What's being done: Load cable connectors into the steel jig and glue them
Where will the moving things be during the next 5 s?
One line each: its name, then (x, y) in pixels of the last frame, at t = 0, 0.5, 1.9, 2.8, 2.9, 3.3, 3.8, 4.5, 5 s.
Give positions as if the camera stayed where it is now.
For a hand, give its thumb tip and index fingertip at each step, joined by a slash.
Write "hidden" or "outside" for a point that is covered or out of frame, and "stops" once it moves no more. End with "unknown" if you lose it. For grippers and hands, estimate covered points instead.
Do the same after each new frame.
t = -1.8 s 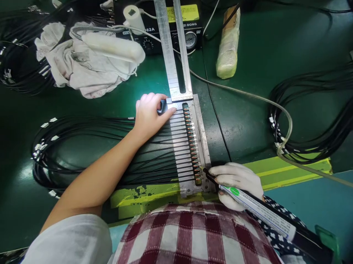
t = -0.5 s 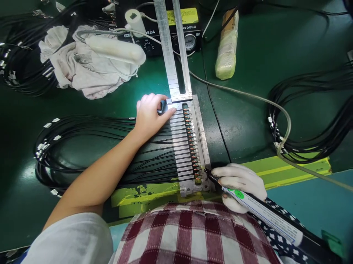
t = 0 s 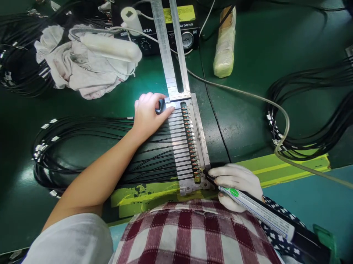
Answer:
glue syringe with white label: (266, 216) (269, 218) (271, 223) (270, 222) (269, 221) (274, 229) (273, 229) stops
right hand: (218, 191)/(215, 184) (221, 193)/(217, 188) (220, 198)/(217, 190) (220, 198)/(217, 190) (221, 197)/(217, 190) (223, 204)/(219, 197) stops

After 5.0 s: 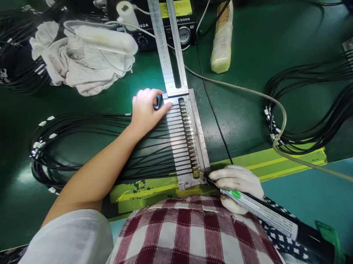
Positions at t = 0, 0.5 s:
glue syringe with white label: (269, 216) (295, 180)
left hand: (170, 104)/(163, 99) (164, 98)/(160, 96)
right hand: (219, 197)/(216, 188) (265, 177)/(251, 168)

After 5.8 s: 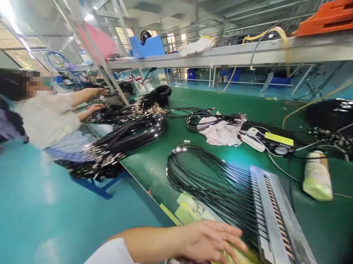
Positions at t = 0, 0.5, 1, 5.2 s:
slotted steel jig with hinged lid: (276, 216) hidden hidden outside
looped bundle of black cables: (210, 183) (214, 203) outside outside
left hand: (217, 242)/(237, 235) (180, 160)/(180, 171) (339, 222)/(321, 219) unknown

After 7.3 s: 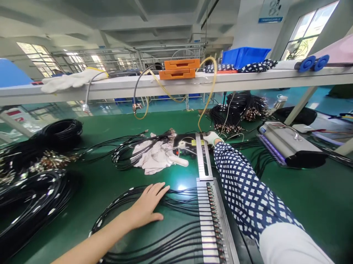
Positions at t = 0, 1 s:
slotted steel jig with hinged lid: (212, 220) (216, 234)
looped bundle of black cables: (146, 227) (147, 246)
left hand: (158, 217)/(168, 188) (170, 207)/(159, 211)
right hand: (202, 133)/(204, 131) (215, 184)/(213, 172)

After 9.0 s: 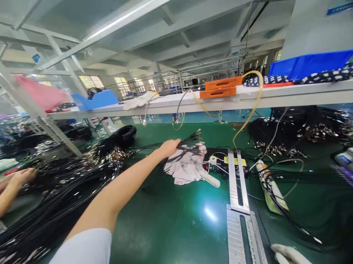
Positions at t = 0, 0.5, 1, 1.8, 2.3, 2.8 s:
looped bundle of black cables: (168, 155) (158, 167) (144, 172) (147, 178) (155, 174) (145, 174)
left hand: (179, 150)/(178, 145) (185, 155)/(182, 152) (168, 161)/(170, 160) (169, 157)/(168, 153) (186, 162)/(184, 158) (168, 159)/(167, 159)

